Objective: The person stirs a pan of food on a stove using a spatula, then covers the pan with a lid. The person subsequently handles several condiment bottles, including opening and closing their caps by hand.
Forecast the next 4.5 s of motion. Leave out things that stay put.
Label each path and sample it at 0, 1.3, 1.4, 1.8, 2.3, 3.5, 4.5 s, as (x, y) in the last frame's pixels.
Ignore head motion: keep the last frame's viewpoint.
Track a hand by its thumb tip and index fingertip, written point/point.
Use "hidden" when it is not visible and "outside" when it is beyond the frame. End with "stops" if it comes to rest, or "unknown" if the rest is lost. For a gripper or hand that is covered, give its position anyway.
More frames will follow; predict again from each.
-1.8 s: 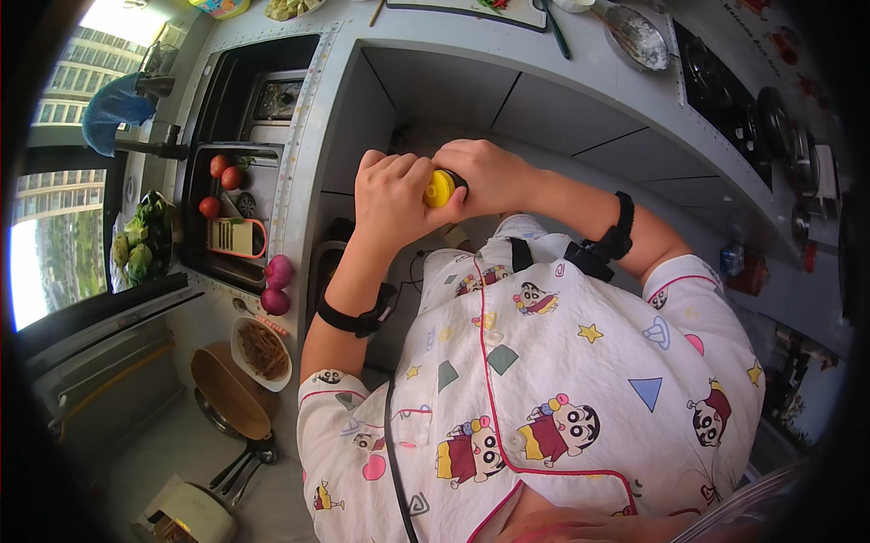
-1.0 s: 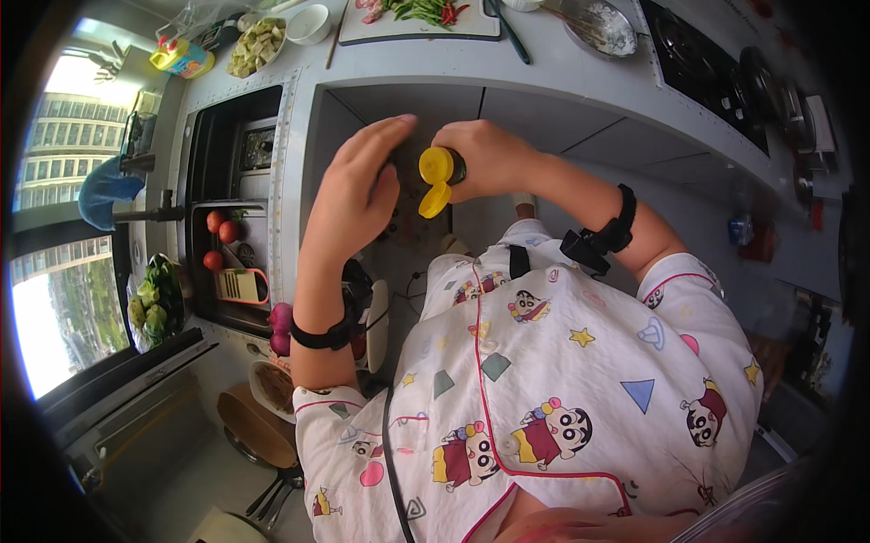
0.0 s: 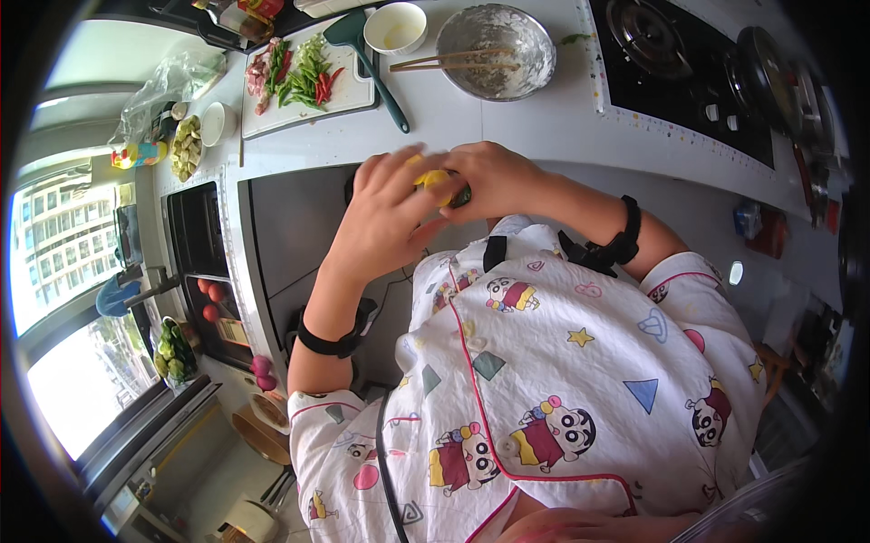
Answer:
small green-labeled condiment bottle: (458, 193) (383, 243) (364, 261) (309, 329) (290, 369) (295, 380) (289, 374)
yellow flip-top cap: (432, 181) (317, 268) (305, 287) (270, 351) hidden hidden (295, 409)
white round foil seal: hidden (377, 245) (359, 264) (304, 331) (277, 375) (278, 392) (281, 386)
left hand: (438, 212)/(447, 180) (316, 272)/(315, 227) (305, 289)/(302, 249) (283, 352)/(269, 335) (283, 391)/(276, 393) (288, 403)/(283, 402) (281, 392)/(285, 389)
right hand: (451, 211)/(454, 180) (377, 269)/(356, 239) (361, 285)/(340, 258) (314, 345)/(295, 326) (294, 382)/(288, 363) (301, 392)/(296, 375) (298, 390)/(287, 374)

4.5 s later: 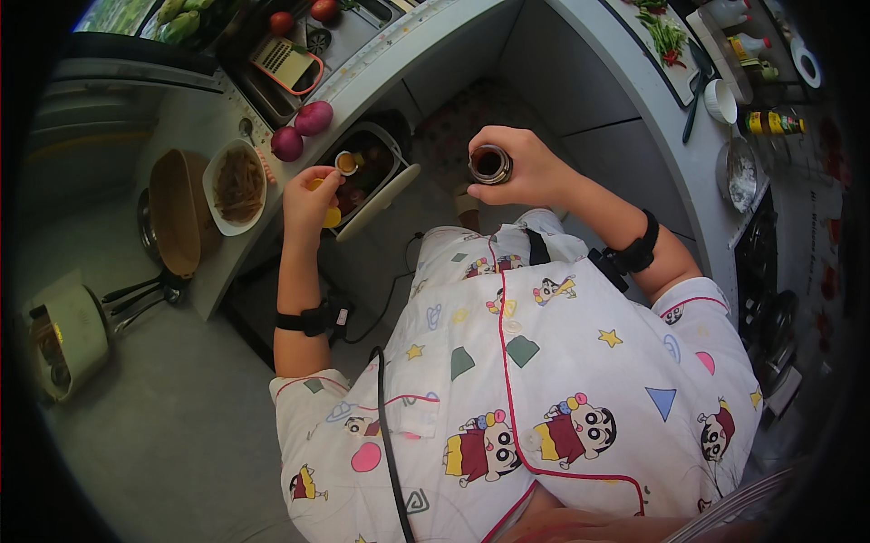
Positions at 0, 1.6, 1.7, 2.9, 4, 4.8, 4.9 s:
small green-labeled condiment bottle: (491, 164) (684, 175) (692, 176) (771, 251) (783, 256) (751, 230) (751, 233)
yellow flip-top cap: (328, 210) (703, 170) (711, 172) (788, 270) (808, 271) (779, 231) (767, 226)
left hand: (338, 171)/(342, 173) (731, 177)/(744, 160) (732, 176)/(741, 155) (782, 287)/(795, 281) (807, 300)/(814, 283) (777, 227)/(792, 225) (774, 224)/(792, 223)
right hand: (473, 194)/(473, 159) (689, 190)/(690, 168) (696, 190)/(698, 169) (765, 256)/(768, 257) (771, 268)/(792, 254) (750, 237)/(766, 217) (749, 241)/(766, 217)

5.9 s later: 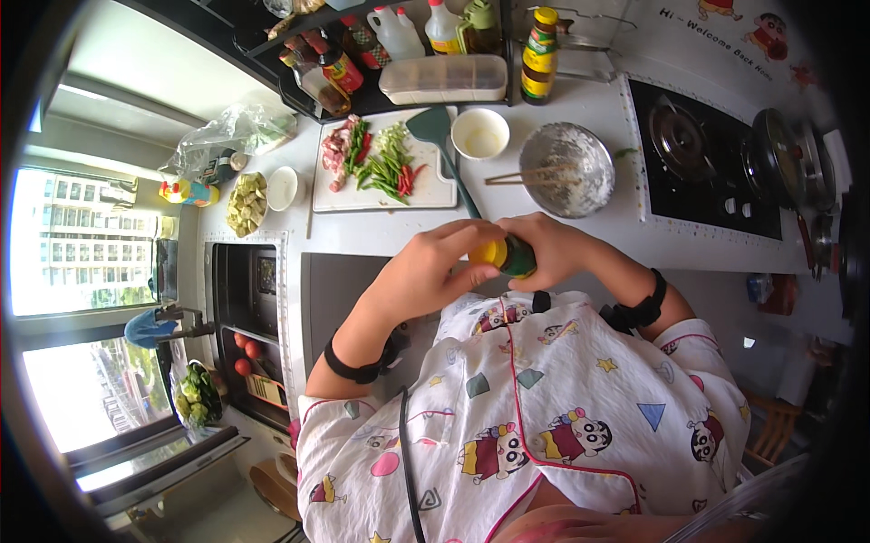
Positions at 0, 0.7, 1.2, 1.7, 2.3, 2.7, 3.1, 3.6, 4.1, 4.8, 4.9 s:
small green-labeled condiment bottle: (515, 257) (346, 91) (364, 81) stops
yellow flip-top cap: (491, 251) (331, 77) (352, 64) stops
clear glass bottle with gold cap: (310, 79) (310, 79) (319, 73) (330, 76) (316, 79) (306, 74) stops
dark sauce bottle with red neck: (340, 69) (340, 69) (340, 69) (340, 69) (340, 69) (340, 69) (340, 69) (363, 55) (352, 46) stops
left hand: (493, 271)/(500, 235) (337, 86)/(328, 71) (333, 80)/(318, 74) (333, 83)/(311, 80) (328, 85)/(303, 84) (328, 76)/(304, 64) (335, 40)/(321, 33) (362, 30)/(355, 28) (349, 25)/(347, 30) (269, 68)/(257, 59) (261, 79)/(255, 63)
right hand: (516, 283)/(492, 241) (512, 215)/(513, 188) (503, 206)/(503, 185) (504, 201)/(504, 183) (512, 211)/(512, 197) (511, 203)/(513, 189) (506, 203)/(505, 187) (505, 206)/(504, 192) (505, 202)/(504, 187) (442, 178)/(444, 152) (408, 175)/(409, 133)

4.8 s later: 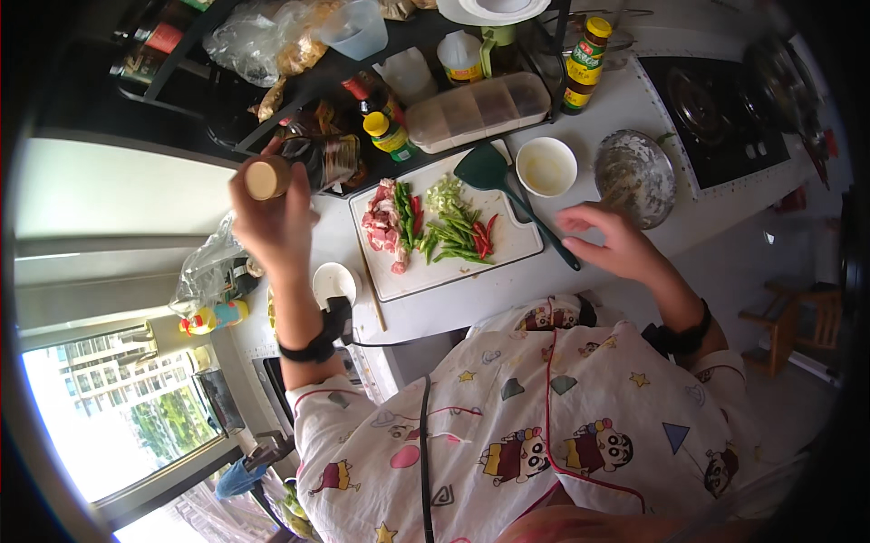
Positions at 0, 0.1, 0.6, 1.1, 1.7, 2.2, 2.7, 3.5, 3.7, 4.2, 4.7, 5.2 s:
dark sauce bottle with red neck: (378, 102) (378, 102) (378, 102) (358, 108) (369, 116) (402, 139) hidden hidden hidden hidden hidden hidden
large dark soy sauce bottle: (319, 163) (336, 188) (561, 237) (590, 240) (582, 215) (608, 266) (705, 280) (687, 340) (650, 338) (623, 411) (566, 482) (551, 512)
tan screw cap: (266, 179) (264, 192) (587, 218) (624, 224) (586, 133) (577, 199) (667, 302) (624, 359) (613, 372) (612, 491) outside hidden
left hand: (299, 165)/(272, 155) (314, 192)/(287, 168) (389, 123)/(371, 117) (352, 95)/(336, 90) (335, 90)/(319, 82) (601, 250)/(585, 191) (685, 325)/(677, 294) (682, 351)/(653, 371) (615, 365)/(595, 382) (598, 506)/(605, 479) (554, 536)/(554, 540) (556, 533)/(539, 542)
right hand: (567, 246)/(558, 214) (539, 256)/(524, 207) (553, 273)/(554, 215) (580, 269)/(591, 217) (581, 240)/(580, 191) (621, 293)/(585, 238) (697, 283)/(710, 248) (683, 354)/(674, 319) (652, 350)/(654, 315) (618, 429)/(611, 413) (567, 489)/(553, 482) (561, 501)/(536, 501)

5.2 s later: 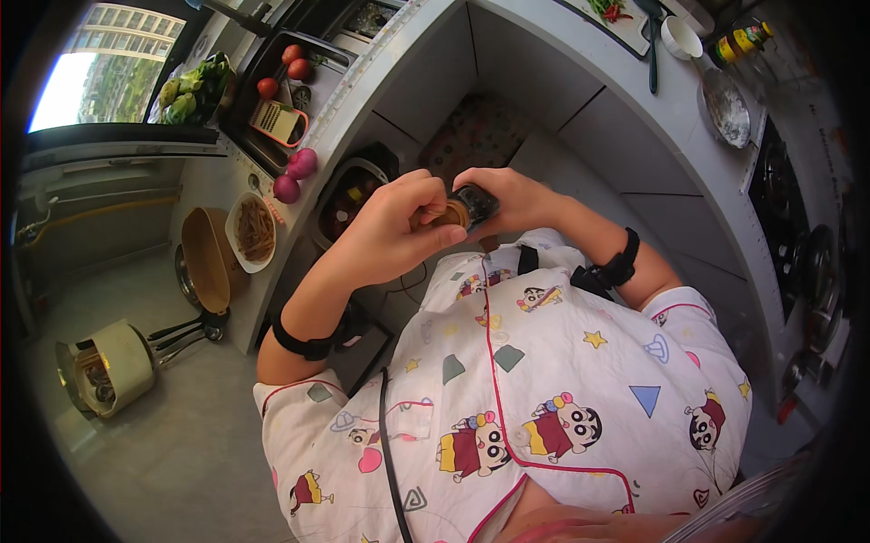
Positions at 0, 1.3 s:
large dark soy sauce bottle: (474, 205) (450, 164)
left hand: (457, 237)/(423, 219) (426, 150)/(392, 181)
right hand: (472, 236)/(458, 188) (443, 197)/(446, 138)

